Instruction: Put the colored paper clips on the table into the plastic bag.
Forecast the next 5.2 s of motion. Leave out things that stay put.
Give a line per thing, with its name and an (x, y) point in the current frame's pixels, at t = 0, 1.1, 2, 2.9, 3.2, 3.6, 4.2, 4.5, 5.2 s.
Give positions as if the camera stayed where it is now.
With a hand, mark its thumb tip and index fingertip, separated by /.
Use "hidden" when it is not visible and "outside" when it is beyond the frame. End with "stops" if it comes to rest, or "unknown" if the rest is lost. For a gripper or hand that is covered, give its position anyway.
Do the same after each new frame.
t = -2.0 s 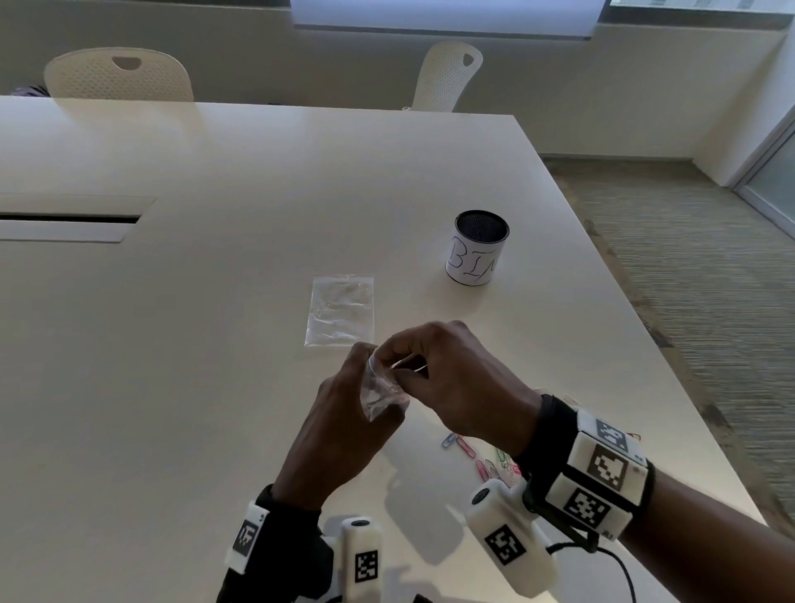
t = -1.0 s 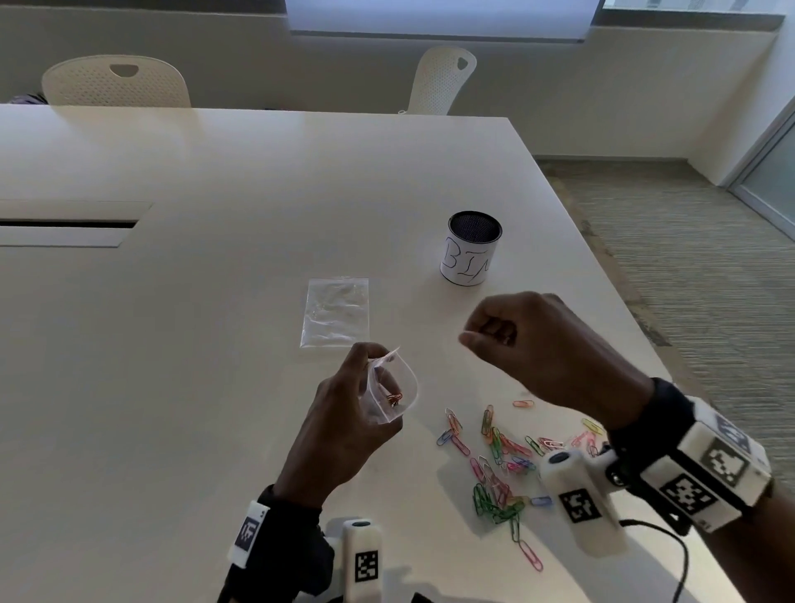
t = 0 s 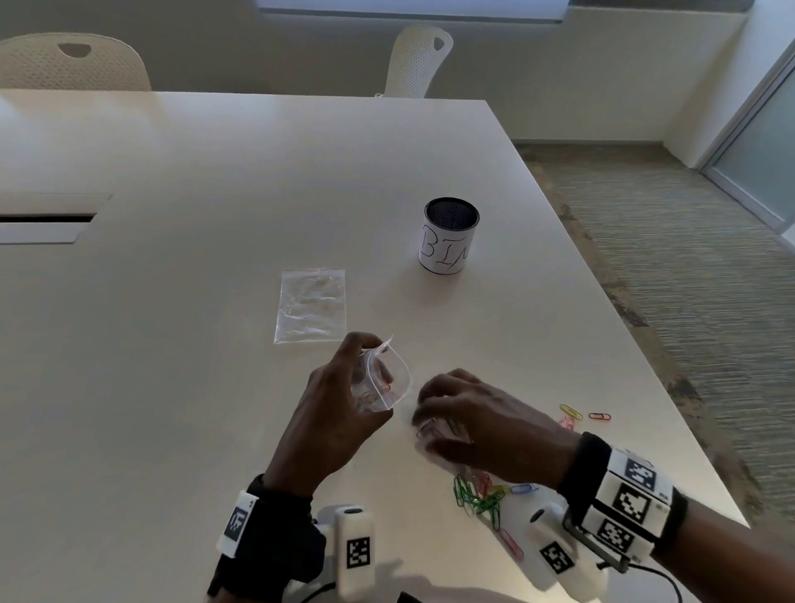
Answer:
bunch of colored paper clips: (482, 490) (489, 462) (492, 459) (492, 459) (499, 468) (489, 463) (479, 466) (482, 469) (463, 457)
right hand: (431, 443)/(416, 425) (473, 419)/(463, 413) (395, 363)/(375, 358) (602, 412)/(590, 395) (544, 419)/(534, 415) (480, 471)/(482, 409) (479, 441)/(477, 430) (481, 434)/(484, 427) (392, 366)/(398, 358)

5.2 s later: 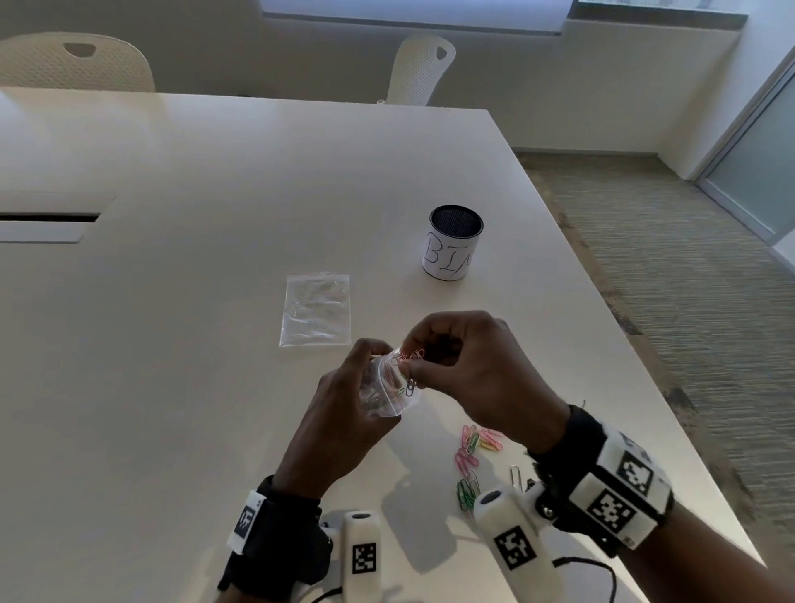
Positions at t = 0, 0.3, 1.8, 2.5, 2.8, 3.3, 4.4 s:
bunch of colored paper clips: (475, 458) (475, 458) (476, 480) (488, 482) stops
right hand: (400, 371)/(406, 363) (392, 377)/(393, 373) (452, 485)/(444, 439) (476, 425)/(471, 423) (444, 391)/(440, 385) (432, 365)/(422, 354) (558, 540)/(579, 460)

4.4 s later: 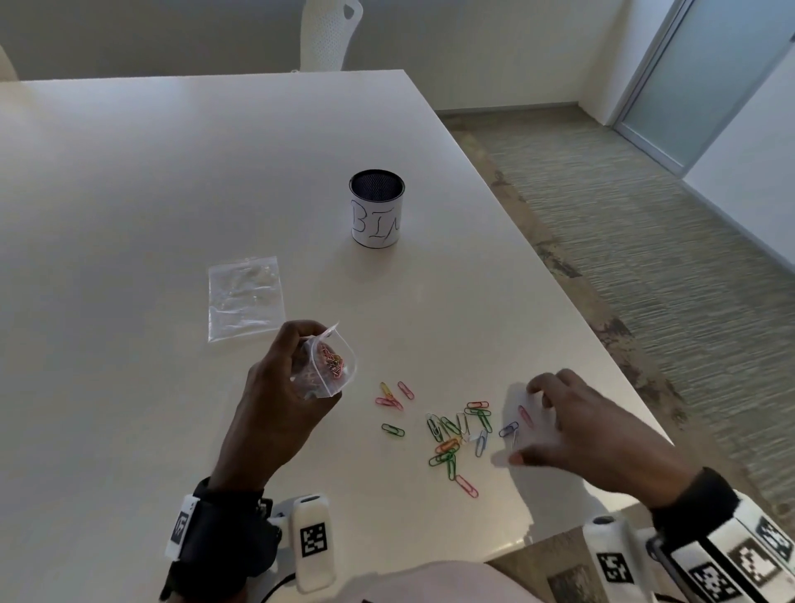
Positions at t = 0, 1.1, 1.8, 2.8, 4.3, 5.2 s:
clear zip plastic bag: (323, 364) (323, 365) (324, 364) (307, 358) (312, 361) (319, 362)
bunch of colored paper clips: (450, 433) (415, 408) (401, 401) stops
left hand: (344, 390)/(328, 341) (342, 387)/(324, 340) (346, 386)/(325, 338) (333, 375)/(308, 333) (345, 373)/(317, 335) (345, 381)/(320, 336)
right hand: (501, 469)/(518, 395) (409, 430)/(404, 392) (391, 359)/(385, 350) (321, 318)/(329, 322) (342, 340)/(333, 331) (434, 440)/(419, 371)

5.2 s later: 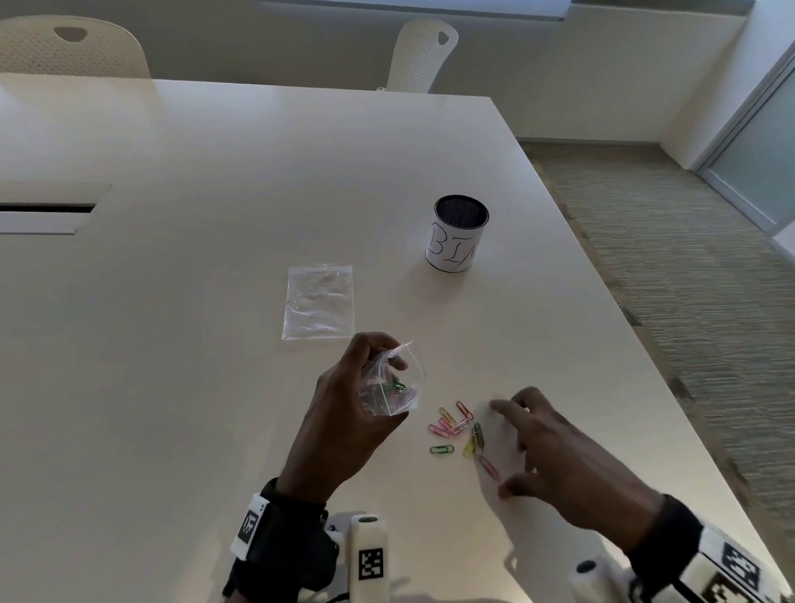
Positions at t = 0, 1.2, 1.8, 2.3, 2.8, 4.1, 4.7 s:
bunch of colored paper clips: (461, 434) (464, 432) (461, 432) (467, 431) (477, 423) (474, 422) (441, 434)
right hand: (492, 483)/(482, 406) (469, 407)/(464, 408) (425, 361)/(415, 354) (470, 452)/(452, 416) (475, 406)/(468, 403) (492, 440)/(476, 417) (426, 446)/(428, 435)

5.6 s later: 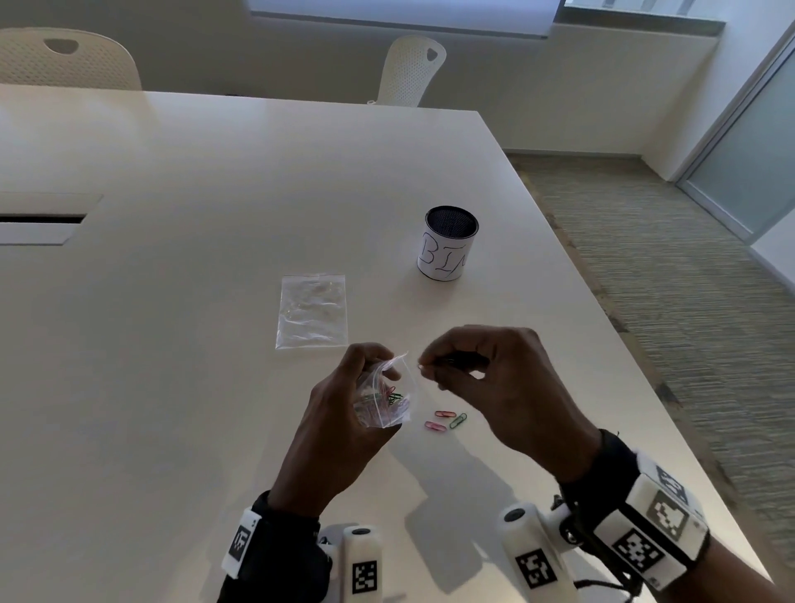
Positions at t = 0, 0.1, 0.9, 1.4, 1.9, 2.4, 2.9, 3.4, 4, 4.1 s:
bunch of colored paper clips: (445, 420) (445, 420) (441, 418) (384, 396) stops
right hand: (425, 375)/(424, 374) (403, 382)/(399, 381) (442, 425)/(437, 411) (444, 392)/(438, 393) (421, 371)/(422, 370) (426, 426)/(419, 419) (431, 433)/(425, 426) (430, 423)/(424, 423) (444, 393)/(436, 387) (456, 424)/(446, 409)

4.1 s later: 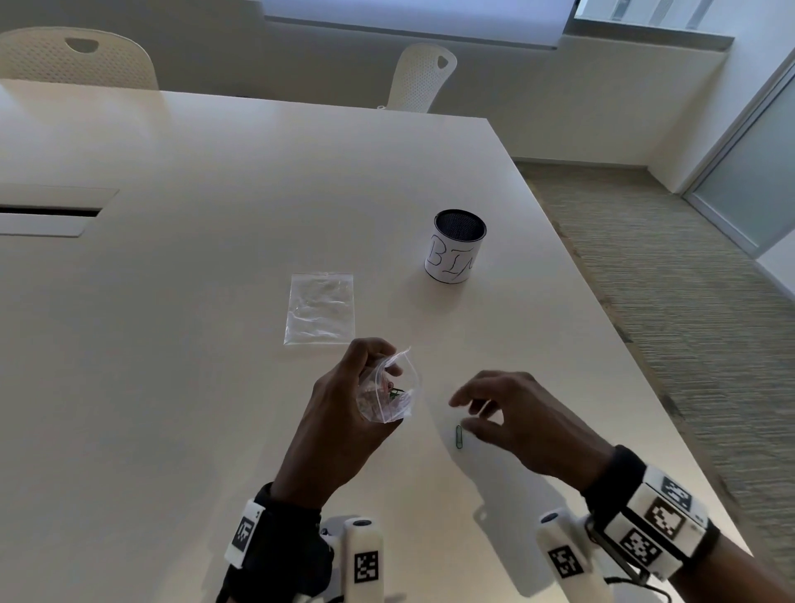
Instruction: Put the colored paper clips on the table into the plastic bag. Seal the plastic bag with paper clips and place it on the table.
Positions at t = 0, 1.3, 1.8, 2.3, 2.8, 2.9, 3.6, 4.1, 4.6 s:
clear zip plastic bag: (388, 389) (387, 391) (388, 392) (403, 370) (408, 362) (404, 359) (413, 360) (400, 355) (427, 377)
bunch of colored paper clips: (390, 394) (392, 395) (392, 396) (407, 379) (406, 372) (400, 372) (411, 381) (393, 373) (428, 387)
green paper clip: (458, 436) (419, 372) hidden hidden hidden hidden hidden hidden hidden
left hand: (409, 409)/(394, 364) (412, 411)/(397, 365) (413, 411)/(396, 362) (381, 378)/(364, 351) (377, 348)/(381, 336) (381, 338)/(388, 333) (374, 289)/(376, 302) (371, 307)/(374, 321) (407, 358)/(410, 350)
right hand: (460, 424)/(451, 408) (428, 381)/(426, 379) (417, 365)/(405, 353) (421, 329)/(420, 332) (461, 323)/(460, 331) (468, 322)/(465, 329) (407, 391)/(398, 376) (439, 343)/(441, 330) (437, 351)/(437, 352)

